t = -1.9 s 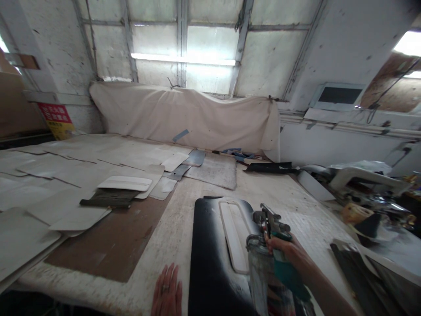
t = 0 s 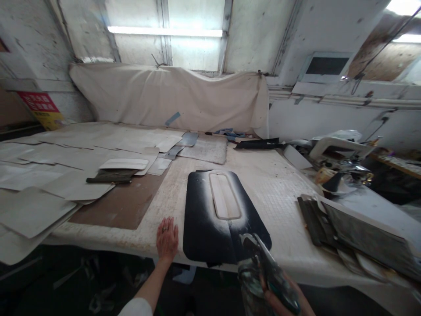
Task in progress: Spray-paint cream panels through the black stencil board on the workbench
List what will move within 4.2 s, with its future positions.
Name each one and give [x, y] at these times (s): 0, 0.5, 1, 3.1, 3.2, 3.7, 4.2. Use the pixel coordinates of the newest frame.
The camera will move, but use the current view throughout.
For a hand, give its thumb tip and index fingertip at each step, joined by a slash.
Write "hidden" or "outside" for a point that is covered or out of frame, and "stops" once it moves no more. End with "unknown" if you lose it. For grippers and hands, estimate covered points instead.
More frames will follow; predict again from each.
metal spray gun with teal grip: hidden hidden hidden [218, 174] [218, 174] [225, 188] [246, 220]
left hand: [177, 228]/[173, 218] [177, 227]/[174, 217] [177, 226]/[174, 216] [171, 221]/[170, 209] [171, 222]/[170, 209] [172, 223]/[170, 211] [174, 226]/[172, 215]

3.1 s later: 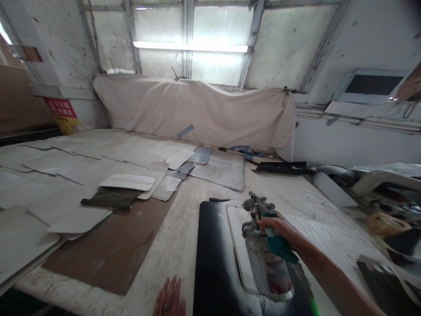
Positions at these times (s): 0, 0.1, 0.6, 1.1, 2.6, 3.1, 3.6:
metal spray gun with teal grip: [266, 244] [267, 246] [302, 308] outside [98, 232] [122, 223] [131, 236]
left hand: [179, 300]/[179, 282] [179, 302]/[179, 282] [181, 311]/[181, 288] outside/[181, 295] unknown
right hand: [261, 224]/[261, 225] [261, 227]/[263, 228] [303, 296]/[304, 298] outside [73, 245]/[102, 217] [83, 264]/[129, 210] outside/[265, 298]

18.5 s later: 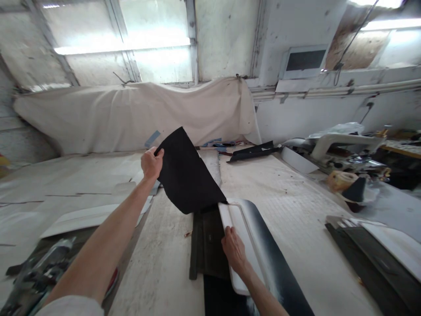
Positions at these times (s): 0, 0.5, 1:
black stencil sheet: [185, 174] [178, 187] [195, 265]
left hand: [162, 150]/[161, 152] [155, 168]/[157, 172] outside
right hand: [229, 237]/[225, 233] [239, 233]/[235, 232] [235, 234]/[237, 237]

